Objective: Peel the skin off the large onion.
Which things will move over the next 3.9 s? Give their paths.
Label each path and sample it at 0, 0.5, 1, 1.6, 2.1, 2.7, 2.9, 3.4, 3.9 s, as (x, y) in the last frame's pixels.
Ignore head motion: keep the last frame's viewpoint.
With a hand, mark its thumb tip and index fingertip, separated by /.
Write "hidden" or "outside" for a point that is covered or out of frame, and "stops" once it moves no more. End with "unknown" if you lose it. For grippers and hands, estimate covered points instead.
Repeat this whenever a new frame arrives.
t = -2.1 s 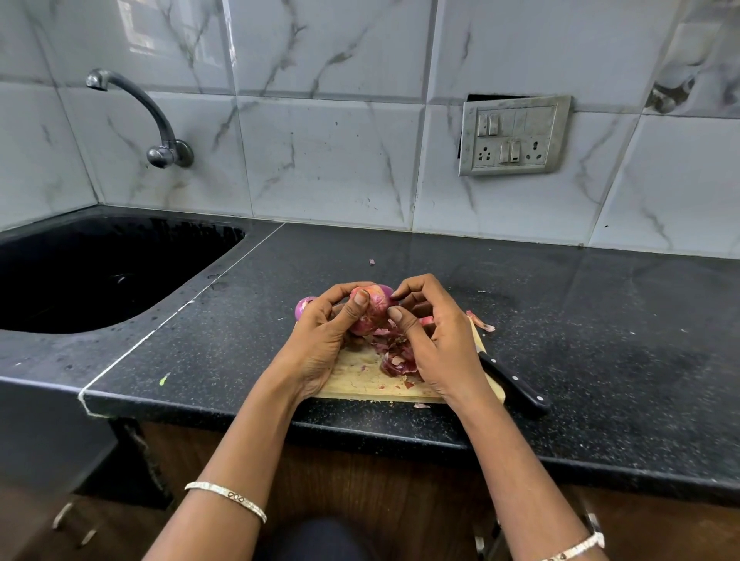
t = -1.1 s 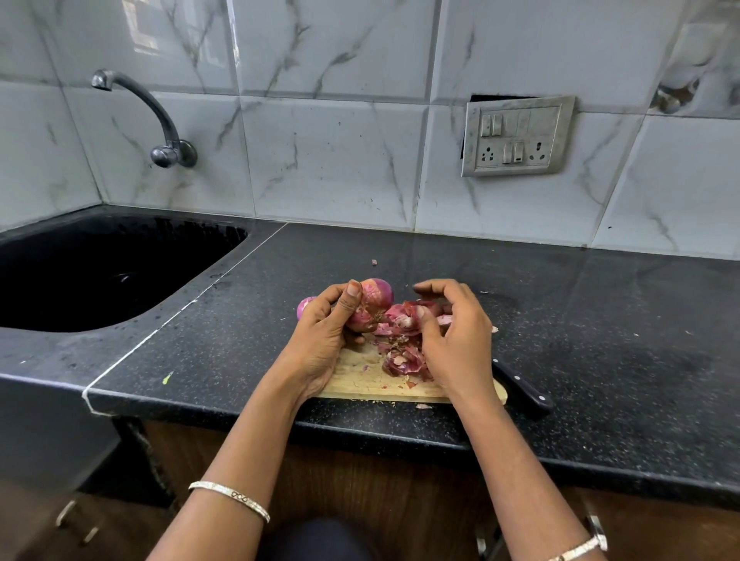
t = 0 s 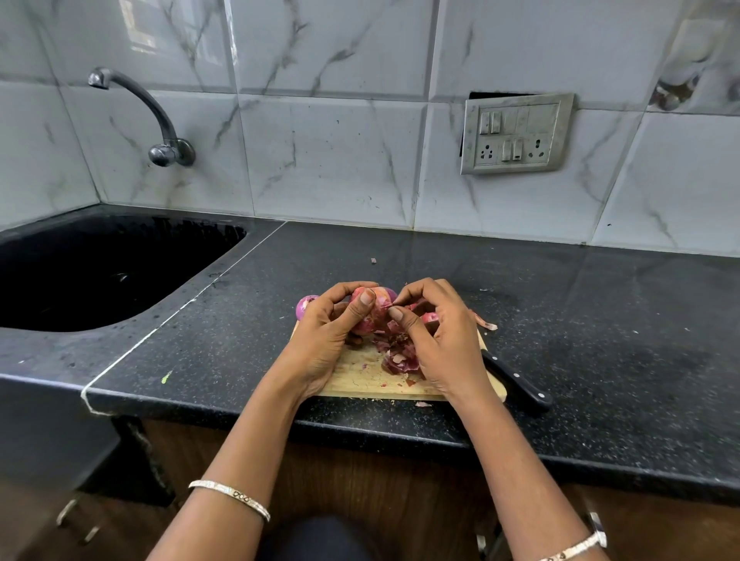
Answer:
left hand: (369, 294)/(377, 290) (353, 278)/(364, 288) (354, 281)/(361, 288) (362, 289)/(364, 291) (381, 297)/(379, 296) (352, 278)/(372, 299) (355, 277)/(380, 304) (350, 278)/(376, 303) (349, 278)/(378, 301)
right hand: (391, 306)/(397, 304) (393, 309)/(397, 309) (386, 304)/(396, 299) (396, 309)/(399, 319) (401, 304)/(403, 312) (376, 316)/(385, 298) (388, 312)/(395, 294) (386, 319)/(388, 319) (382, 310)/(392, 296)

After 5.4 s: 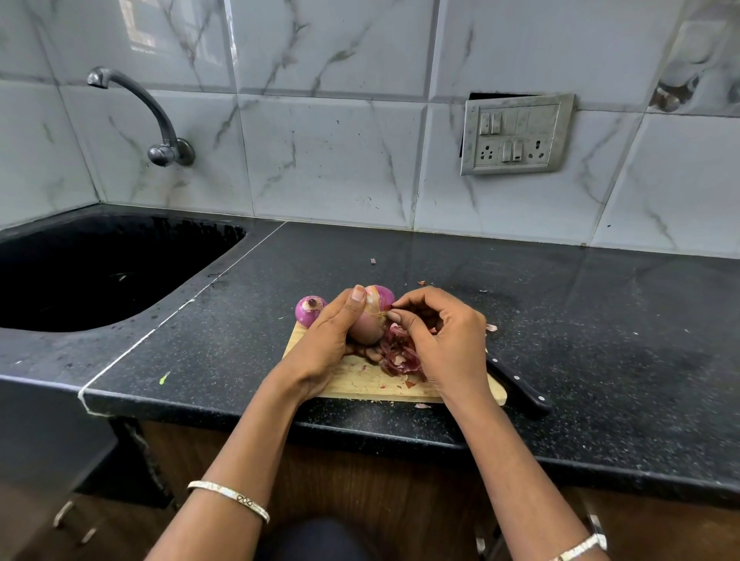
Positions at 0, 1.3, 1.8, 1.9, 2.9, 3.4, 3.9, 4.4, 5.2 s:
left hand: (364, 288)/(388, 301) (355, 283)/(380, 300) (350, 281)/(376, 303) (351, 281)/(376, 305) (359, 276)/(391, 309) (357, 275)/(383, 317) (362, 277)/(382, 313) (358, 275)/(382, 312) (372, 294)/(384, 294)
right hand: (394, 307)/(396, 307) (379, 322)/(393, 309) (372, 322)/(390, 306) (371, 323)/(390, 311) (388, 306)/(389, 296) (388, 309)/(388, 306) (388, 306)/(383, 299) (388, 302)/(393, 290) (401, 306)/(400, 288)

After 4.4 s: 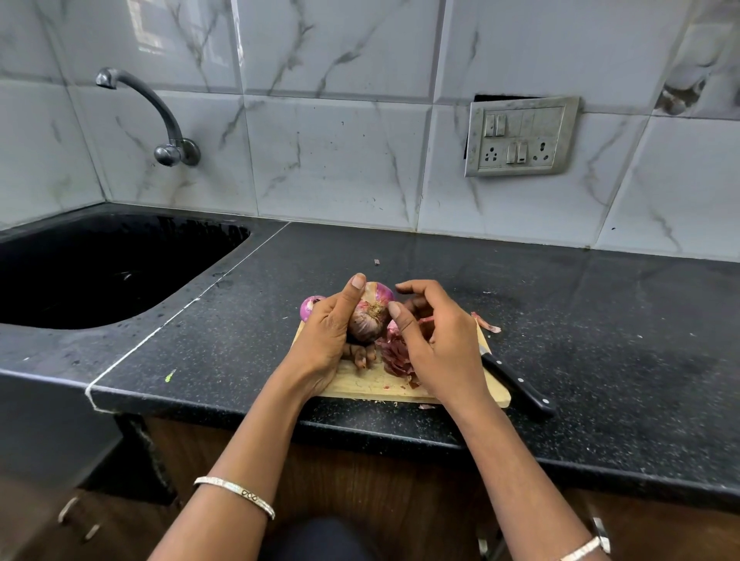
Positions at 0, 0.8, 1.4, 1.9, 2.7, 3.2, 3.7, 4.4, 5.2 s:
large red onion: (370, 312) (380, 312) (380, 312) (379, 305) (375, 306) (377, 311) (391, 305) (375, 315) (381, 319)
left hand: (363, 276)/(386, 313) (377, 294)/(388, 294) (374, 293)/(386, 297) (391, 316)/(370, 285) (391, 335)/(370, 290) (395, 343)/(385, 292) (392, 330)/(386, 286) (404, 346)/(369, 300) (406, 348)/(381, 302)
right hand: (393, 303)/(398, 291) (406, 307)/(405, 289) (400, 307)/(404, 290) (392, 312)/(397, 282) (392, 303)/(388, 282) (388, 308)/(394, 301) (391, 306)/(395, 277) (388, 305)/(390, 290) (407, 322)/(403, 287)

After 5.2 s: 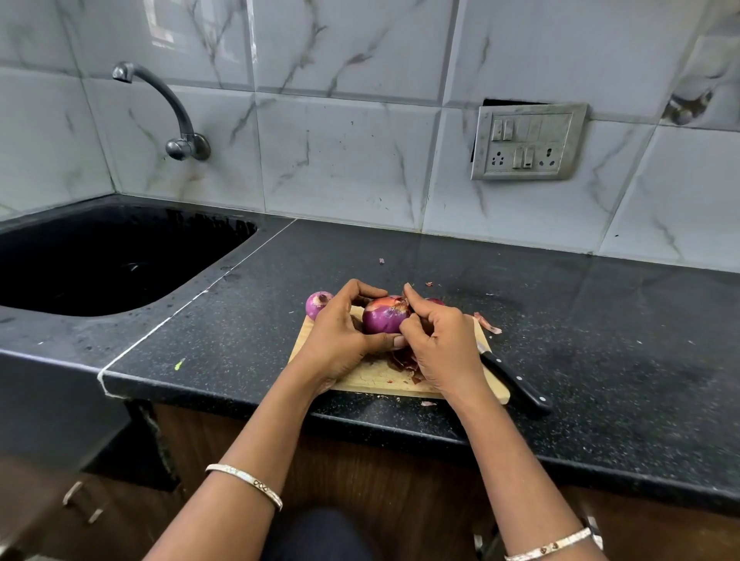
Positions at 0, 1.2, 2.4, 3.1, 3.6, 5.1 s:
large red onion: (386, 316) (383, 302) stops
left hand: (410, 344)/(386, 300) (397, 334)/(371, 291) (403, 332)/(384, 278) (403, 328)/(386, 277) (399, 341)/(388, 281) (401, 339)/(385, 283)
right hand: (412, 319)/(408, 286) (441, 300)/(438, 288) (405, 303)/(408, 301) (449, 292)/(445, 292) (402, 296)/(409, 286) (406, 303)/(408, 293)

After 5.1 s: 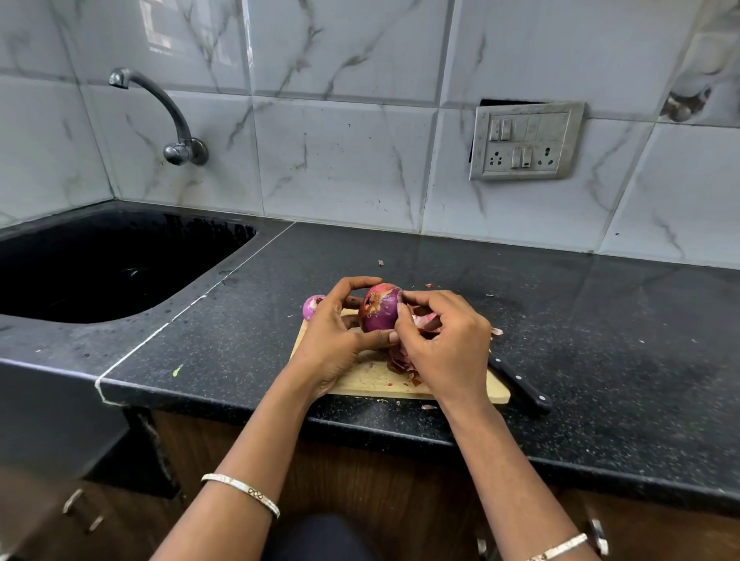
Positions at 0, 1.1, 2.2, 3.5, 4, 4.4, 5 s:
left hand: (401, 342)/(383, 285) (394, 334)/(383, 282) (373, 301)/(379, 292) (372, 294)/(385, 295) (365, 290)/(384, 293) (364, 290)/(382, 293) (368, 295)/(386, 296)
right hand: (405, 305)/(407, 295) (429, 300)/(431, 300) (395, 303)/(400, 289) (402, 304)/(399, 301) (396, 301)/(402, 294) (401, 302)/(402, 296) (410, 305)/(405, 301)

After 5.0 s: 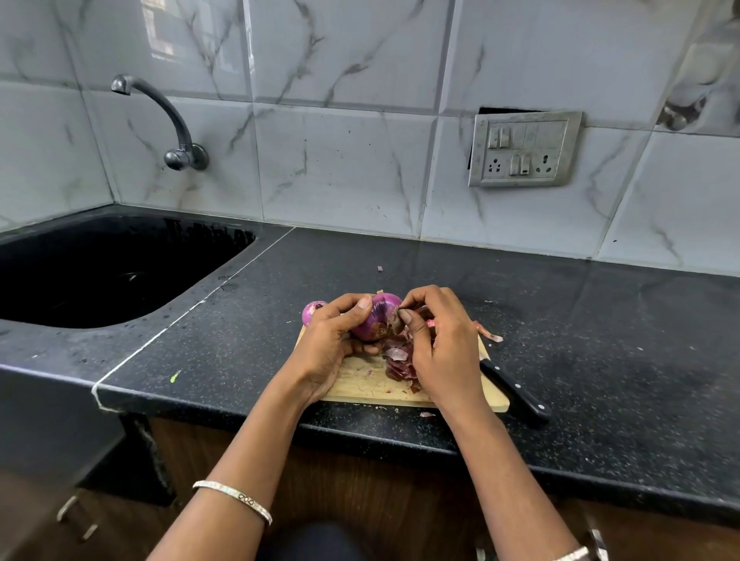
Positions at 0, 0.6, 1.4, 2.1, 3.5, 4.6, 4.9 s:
right hand: (409, 312)/(403, 308) (398, 308)/(404, 304) (405, 316)/(409, 302) (400, 317)/(400, 317) (392, 314)/(403, 288) (405, 316)/(405, 303) (397, 313)/(407, 309)

